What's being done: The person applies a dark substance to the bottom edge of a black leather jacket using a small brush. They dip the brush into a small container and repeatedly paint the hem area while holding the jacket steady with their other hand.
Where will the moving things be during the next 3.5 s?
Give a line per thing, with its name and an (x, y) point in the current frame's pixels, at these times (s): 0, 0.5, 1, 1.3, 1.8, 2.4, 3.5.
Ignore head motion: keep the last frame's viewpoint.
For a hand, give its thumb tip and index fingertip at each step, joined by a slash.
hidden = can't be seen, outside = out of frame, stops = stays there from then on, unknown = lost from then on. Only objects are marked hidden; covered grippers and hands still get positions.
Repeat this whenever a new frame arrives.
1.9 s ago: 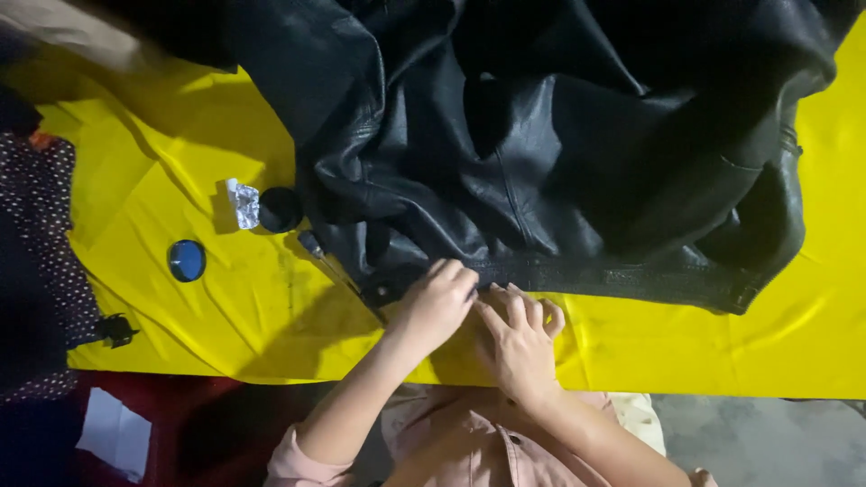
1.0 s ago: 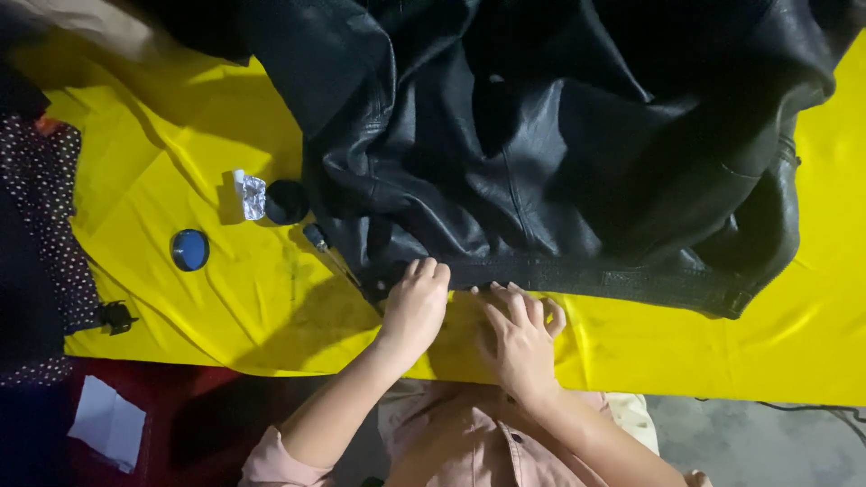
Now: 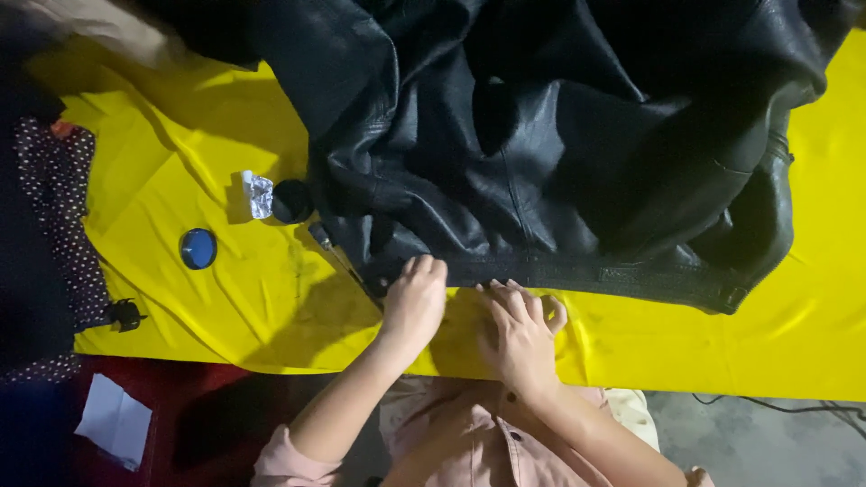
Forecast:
small black sponge block: hidden (427, 280) hidden hidden hidden hidden (245, 324)
left hand: (444, 289)/(443, 278) (425, 291)/(426, 273) (507, 291)/(511, 280) (490, 286)/(486, 280) (480, 278)/(482, 277) (514, 276)/(515, 278) (259, 322)/(236, 319)
right hand: (482, 325)/(482, 298) (490, 338)/(482, 298) (528, 320)/(525, 301) stops

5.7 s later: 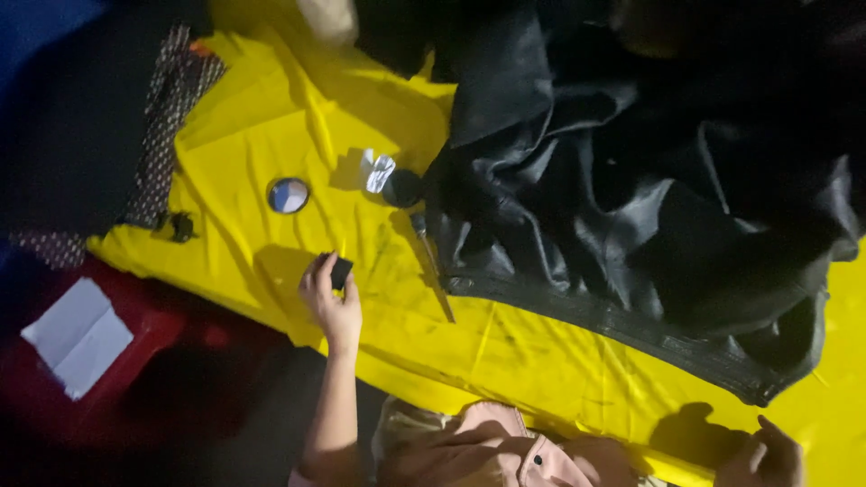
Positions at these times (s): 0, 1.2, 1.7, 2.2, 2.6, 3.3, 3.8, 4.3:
small black sponge block: (340, 273) (331, 274) (284, 126) (341, 198) (350, 209) stops
small wooden-handled brush: (433, 266) (433, 266) (433, 266) (433, 266) (431, 271) (415, 299) (384, 215) (397, 221)
left hand: (346, 273)/(335, 256) (346, 274)/(320, 255) (285, 126)/(266, 109) (353, 205)/(328, 177) (416, 282)/(443, 263) (429, 327)/(431, 321) (380, 225)/(385, 213) (402, 235)/(405, 226)

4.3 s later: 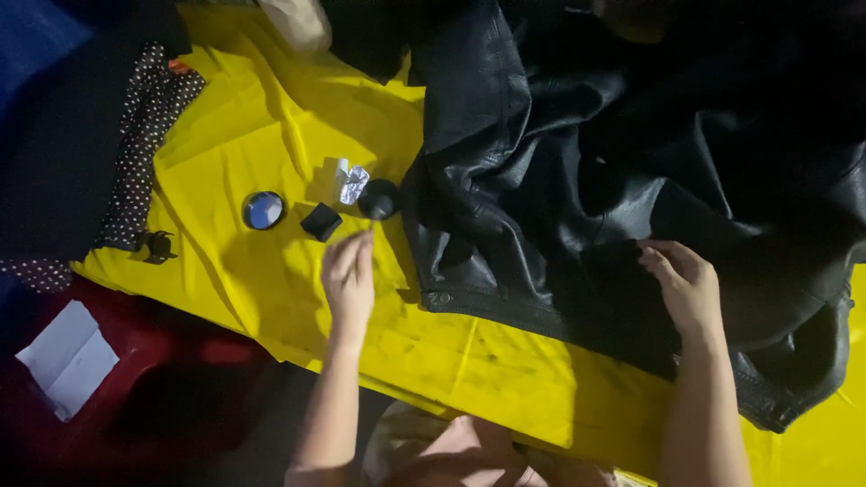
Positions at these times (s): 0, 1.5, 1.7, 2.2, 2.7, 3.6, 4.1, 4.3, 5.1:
small wooden-handled brush: (368, 231) hidden (442, 335) (440, 328) (449, 330) (443, 329) (449, 322) (515, 346) (483, 345)
left hand: (371, 248)/(374, 237) (478, 368)/(489, 361) (442, 350)/(448, 346) (441, 340)/(446, 343) (440, 356)/(446, 354) (448, 349)/(449, 357) (451, 343)/(454, 342) (516, 372)/(513, 376) (492, 380)/(493, 374)
right hand: (653, 254)/(641, 244) (552, 277)/(523, 265) (548, 277)/(522, 266) (548, 278)/(522, 265) (546, 281)/(522, 263) (546, 284)/(523, 266) stops

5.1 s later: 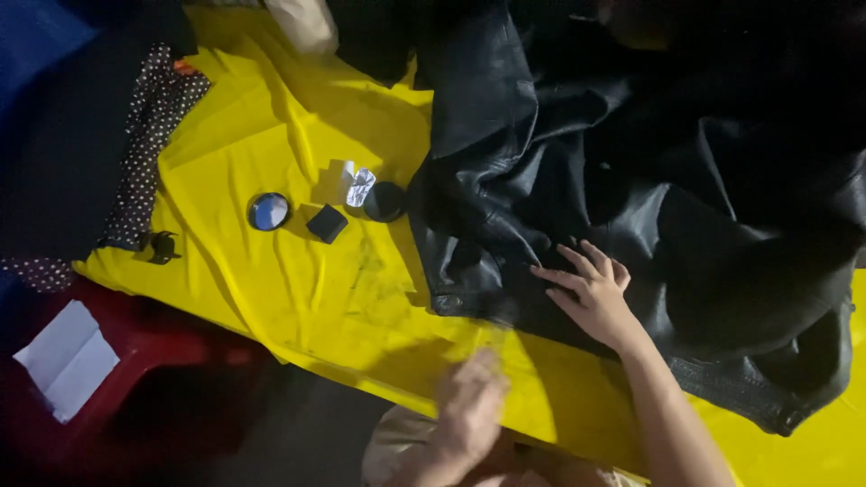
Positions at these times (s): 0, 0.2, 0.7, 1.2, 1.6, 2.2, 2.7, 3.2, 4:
small wooden-handled brush: (490, 348) (499, 352) (489, 339) (406, 334) (364, 300) (378, 287) (399, 319) (397, 310) (408, 298)
left hand: (499, 383)/(501, 377) (503, 389)/(506, 387) (486, 377)/(501, 368) (399, 347)/(397, 327) (358, 298)/(357, 299) (374, 285)/(372, 285) (440, 312)/(439, 287) (433, 294)/(431, 296) (449, 307)/(454, 289)

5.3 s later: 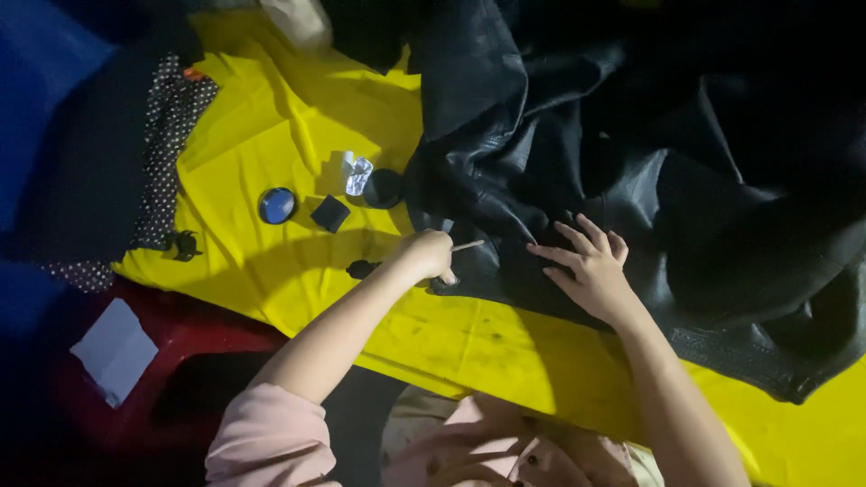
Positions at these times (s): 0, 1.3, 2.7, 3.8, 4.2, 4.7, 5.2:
small wooden-handled brush: (413, 257) (541, 240) (520, 251) (529, 250) (529, 250) (522, 251) (532, 251)
left hand: (450, 287)/(442, 269) (567, 234)/(572, 246) (560, 242)/(561, 223) (555, 263)/(562, 225) (561, 264)/(570, 229) (555, 237)/(570, 238) (567, 245)/(570, 257)
right hand: (550, 273)/(534, 252) (563, 241)/(572, 241) (571, 250)/(560, 249) (551, 272)/(557, 274) (558, 276)/(560, 277) (581, 252)/(582, 255) (580, 250)/(572, 253)

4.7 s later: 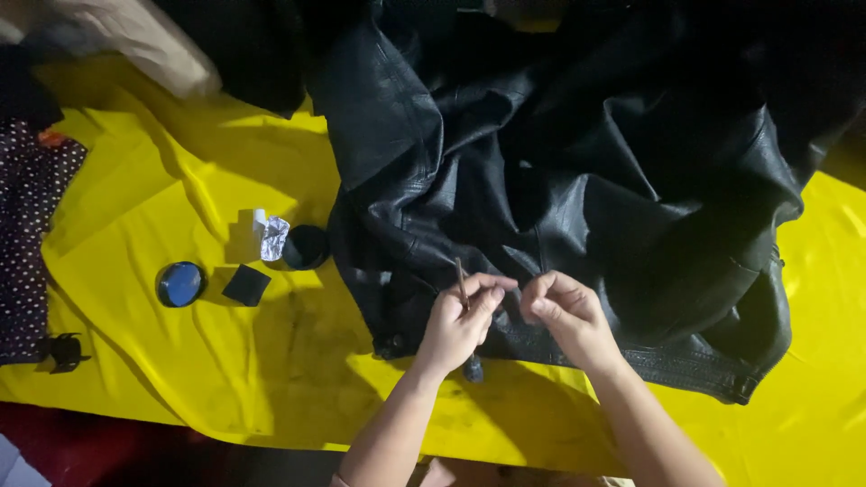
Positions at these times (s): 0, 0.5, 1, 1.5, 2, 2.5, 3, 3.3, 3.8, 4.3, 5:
small wooden-handled brush: (467, 313) (477, 310) (475, 310) (476, 309) (475, 312) (473, 320) (477, 318) (479, 316) (251, 354) (275, 298) (410, 395)
left hand: (498, 294)/(513, 290) (512, 299)/(517, 309) (508, 300)/(513, 310) (515, 311)/(509, 284) (512, 300)/(504, 271) (504, 294)/(501, 267) (505, 293)/(504, 270) (510, 298)/(504, 270) (221, 344)/(251, 310) (282, 295)/(285, 292) (420, 391)/(420, 389)
right hand: (527, 302)/(528, 303) (525, 297)/(517, 301) (526, 299)/(516, 306) (511, 317)/(517, 320) (514, 299)/(511, 306) (518, 313)/(516, 321) (523, 299)/(512, 300) (514, 305)/(517, 305) (535, 307)/(518, 304) (548, 295)/(523, 284) (556, 290)/(529, 278)

